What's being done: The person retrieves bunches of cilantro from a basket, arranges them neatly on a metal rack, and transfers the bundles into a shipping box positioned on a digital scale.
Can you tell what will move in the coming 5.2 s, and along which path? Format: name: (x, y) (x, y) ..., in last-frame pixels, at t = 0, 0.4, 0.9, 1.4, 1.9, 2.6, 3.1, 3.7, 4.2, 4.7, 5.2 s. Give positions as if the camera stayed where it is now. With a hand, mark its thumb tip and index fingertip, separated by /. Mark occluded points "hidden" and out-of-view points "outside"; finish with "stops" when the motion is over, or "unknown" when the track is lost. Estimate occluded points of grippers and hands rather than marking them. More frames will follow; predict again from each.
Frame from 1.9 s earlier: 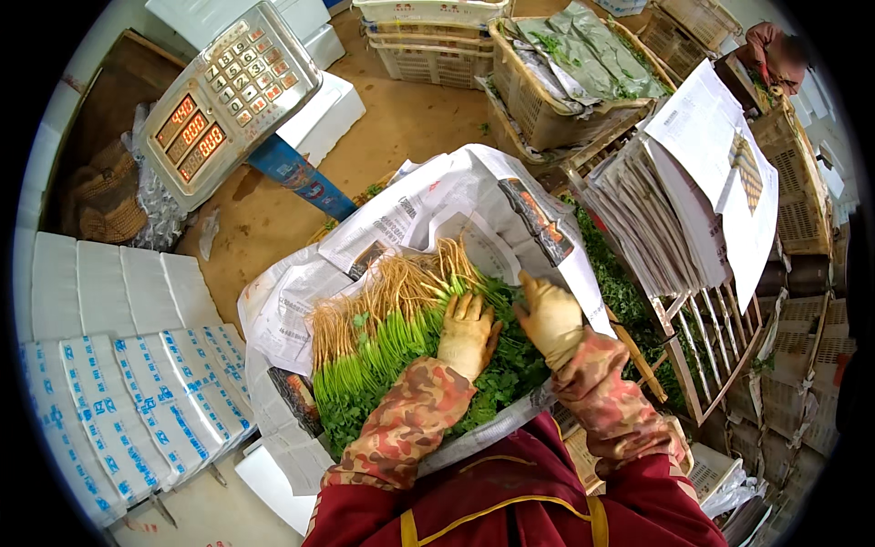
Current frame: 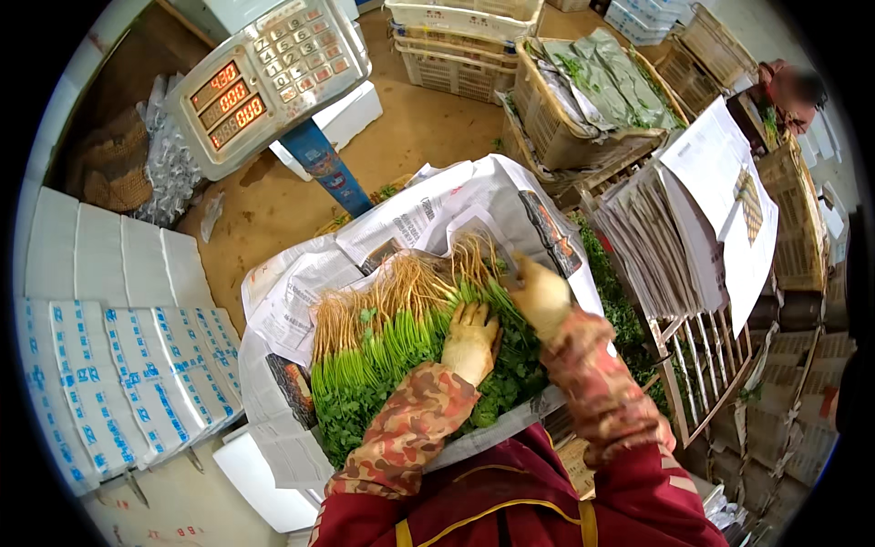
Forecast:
cilantro bunch with roots: (492, 312) (483, 313) (500, 322) (482, 326) (473, 326) (487, 323) (491, 323) (489, 323) (492, 323) (490, 327) (485, 319)
loose cilantro sprig: hidden hidden hidden hidden hidden (522, 292) (752, 219) stops
thin cilantro sprig: hidden hidden hidden hidden hidden hidden hidden (510, 301) (509, 301) (510, 302) (644, 303)
left hand: (497, 332)/(494, 317) (530, 322)/(532, 316) (507, 342)/(500, 344) (492, 339)/(493, 326) (488, 350)/(486, 343) (488, 354)/(491, 339) (493, 355)/(494, 348) (493, 354)/(490, 350) (492, 354)/(490, 352) (498, 354)/(496, 351) (514, 344)/(509, 341)
right hand: (501, 280)/(514, 269) (492, 361)/(498, 345) (530, 304)/(532, 298) (495, 344)/(486, 332) (470, 281)/(481, 287) (513, 284)/(513, 285) (726, 325)/(720, 288) (518, 293)/(525, 294) (507, 302)/(518, 300) (515, 309)/(520, 311) (702, 317)/(699, 329)

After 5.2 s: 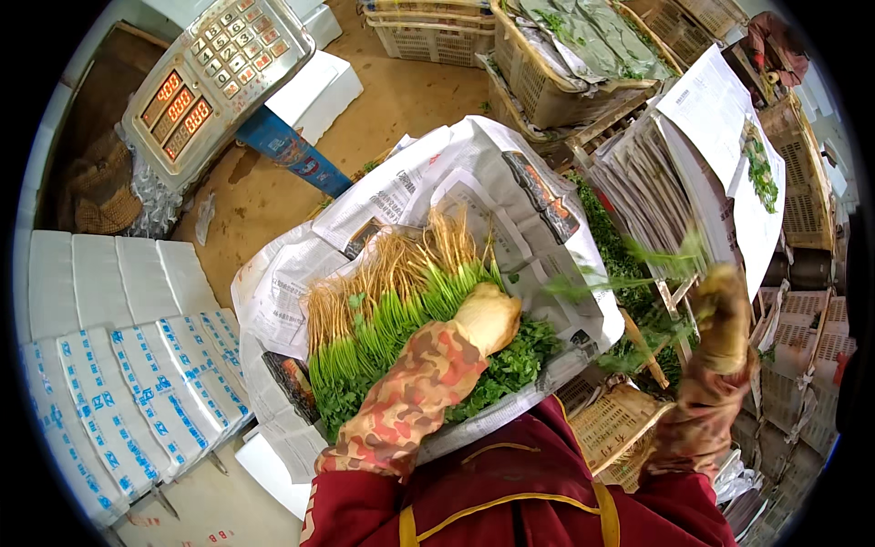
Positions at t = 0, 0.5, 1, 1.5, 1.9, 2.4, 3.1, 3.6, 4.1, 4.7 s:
cilantro bunch with roots: (479, 294) (494, 281) (493, 275) (547, 319) stops
large cilantro bunch with roots: hidden hidden hidden (633, 416) (633, 416) (633, 416) (633, 416) (623, 420) (605, 419) (611, 424)
left hand: (513, 317)/(507, 315) (519, 291)/(510, 262) (502, 285)/(510, 261) (478, 278)/(487, 255) (634, 437)/(653, 430) (659, 435)/(668, 435) (638, 441)/(652, 436) (625, 435)/(645, 425) (623, 429)/(634, 416) (624, 444)/(634, 426)
right hand: (714, 283)/(711, 296) (562, 357)/(564, 324) (507, 327)/(515, 300) (564, 437)/(568, 415) (594, 478)/(590, 474) (619, 453)/(614, 449) (633, 428)/(627, 430) (614, 455)/(599, 466) (617, 444)/(596, 455) (615, 446)/(596, 454)

